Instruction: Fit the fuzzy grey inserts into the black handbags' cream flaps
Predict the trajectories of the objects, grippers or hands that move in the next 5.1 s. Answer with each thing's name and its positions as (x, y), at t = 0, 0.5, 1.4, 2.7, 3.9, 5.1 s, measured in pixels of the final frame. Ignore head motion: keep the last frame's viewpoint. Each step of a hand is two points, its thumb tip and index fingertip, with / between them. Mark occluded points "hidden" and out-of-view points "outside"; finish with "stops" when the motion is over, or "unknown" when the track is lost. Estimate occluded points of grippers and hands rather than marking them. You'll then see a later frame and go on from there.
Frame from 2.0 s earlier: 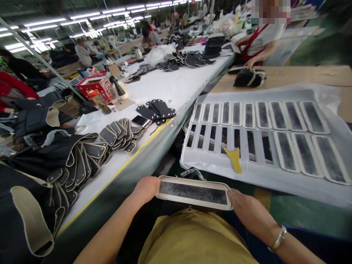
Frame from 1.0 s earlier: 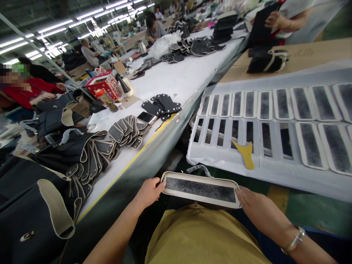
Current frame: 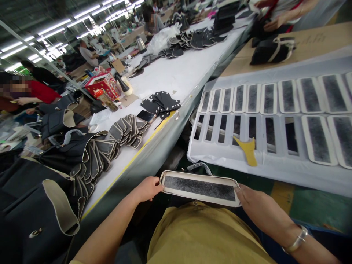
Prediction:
black handbag with cream flap and grey insert: (200, 189) (200, 190) (199, 190) (199, 189) (195, 191) (190, 189)
left hand: (164, 187)/(161, 191) (163, 180)/(158, 187) (161, 179)/(159, 185) (164, 179)/(166, 167) (223, 219)/(232, 204) (218, 205)/(228, 200)
right hand: (239, 194)/(232, 194) (241, 196)/(230, 192) (239, 194)/(230, 192) (237, 192)/(231, 193) (237, 193)/(236, 199) (237, 196)/(246, 210)

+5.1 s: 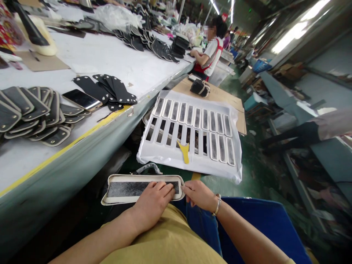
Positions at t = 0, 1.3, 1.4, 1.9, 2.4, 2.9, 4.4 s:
black handbag with cream flap and grey insert: (144, 190) (144, 189) (144, 189) (143, 188) (143, 189) (152, 189) (151, 193)
left hand: (170, 199)/(177, 192) (170, 207)/(175, 193) (170, 206)/(175, 193) (170, 206)/(174, 194) (171, 206)/(174, 193) (135, 194)/(140, 186) (168, 183)/(171, 182)
right hand: (182, 187)/(188, 196) (182, 188)/(185, 195) (182, 187)/(185, 194) (184, 183)/(184, 193) (180, 185)/(184, 192) (176, 184)/(184, 191) (180, 178)/(175, 179)

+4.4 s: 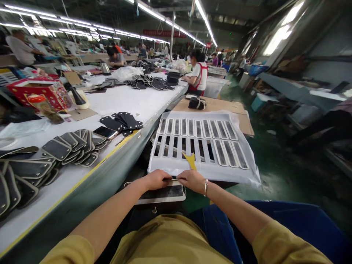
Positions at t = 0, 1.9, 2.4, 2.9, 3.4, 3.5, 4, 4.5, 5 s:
black handbag with cream flap and grey insert: (157, 194) (161, 196) (143, 191) (152, 193) stops
left hand: (169, 184)/(173, 184) (171, 184)/(173, 183) (164, 179)/(163, 178) (160, 176)/(160, 182) (163, 181)/(161, 183) (162, 182)/(160, 183) (161, 183)/(161, 183) (145, 179)/(149, 181) (140, 184)/(146, 181)

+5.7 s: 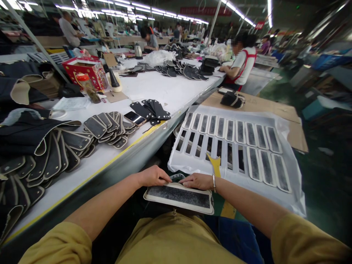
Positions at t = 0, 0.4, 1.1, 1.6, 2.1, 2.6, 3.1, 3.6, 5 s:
left hand: (164, 182)/(173, 183) (164, 182)/(173, 184) (157, 179)/(161, 176) (155, 180)/(161, 179) (154, 181)/(161, 179) (153, 179)/(159, 178) (156, 180)/(161, 178) (172, 189)/(173, 187) (199, 209)/(200, 210)
right hand: (183, 185)/(178, 183) (177, 183)/(172, 182) (172, 180)/(166, 181) (167, 181)/(165, 186) (160, 178)/(161, 187) (155, 177)/(158, 185) (184, 182)/(176, 184) (196, 189)/(189, 183) (210, 212)/(206, 210)

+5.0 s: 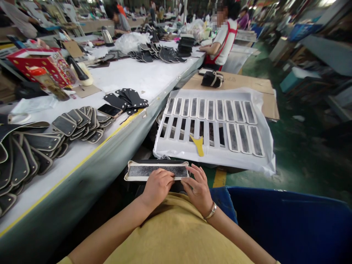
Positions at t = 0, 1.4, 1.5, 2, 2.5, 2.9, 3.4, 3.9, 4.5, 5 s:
left hand: (174, 181)/(175, 182) (165, 184)/(163, 182) (164, 184)/(162, 182) (164, 184)/(161, 181) (159, 182)/(160, 179) (150, 179)/(149, 180) (146, 176)/(147, 178) (135, 180)/(134, 180) (136, 178)/(139, 179) (132, 177)/(131, 179)
right hand: (184, 181)/(181, 181) (183, 190)/(176, 183) (182, 192)/(175, 182) (176, 193)/(172, 179) (169, 189)/(166, 176) (168, 188)/(164, 176) (157, 185)/(155, 173) (151, 187)/(151, 171) (144, 188)/(149, 170) (137, 189)/(142, 168)

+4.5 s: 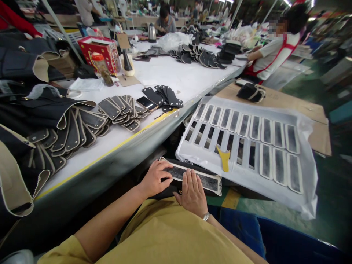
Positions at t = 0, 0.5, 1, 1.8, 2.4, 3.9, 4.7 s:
yellow plastic scraper: (224, 158) (224, 158) (224, 158) (224, 158) (224, 158) (225, 158) (231, 170)
left hand: (171, 179)/(173, 180) (167, 176)/(166, 178) (159, 173)/(159, 175) (155, 171)/(156, 173) (159, 173)/(160, 159) (201, 187)/(205, 168) (211, 201)/(220, 174)
right hand: (175, 190)/(184, 174) (167, 188)/(176, 170) (163, 186)/(171, 168) (155, 182)/(160, 163) (180, 196)/(186, 175) (230, 158)/(233, 159) (243, 178)/(239, 174)

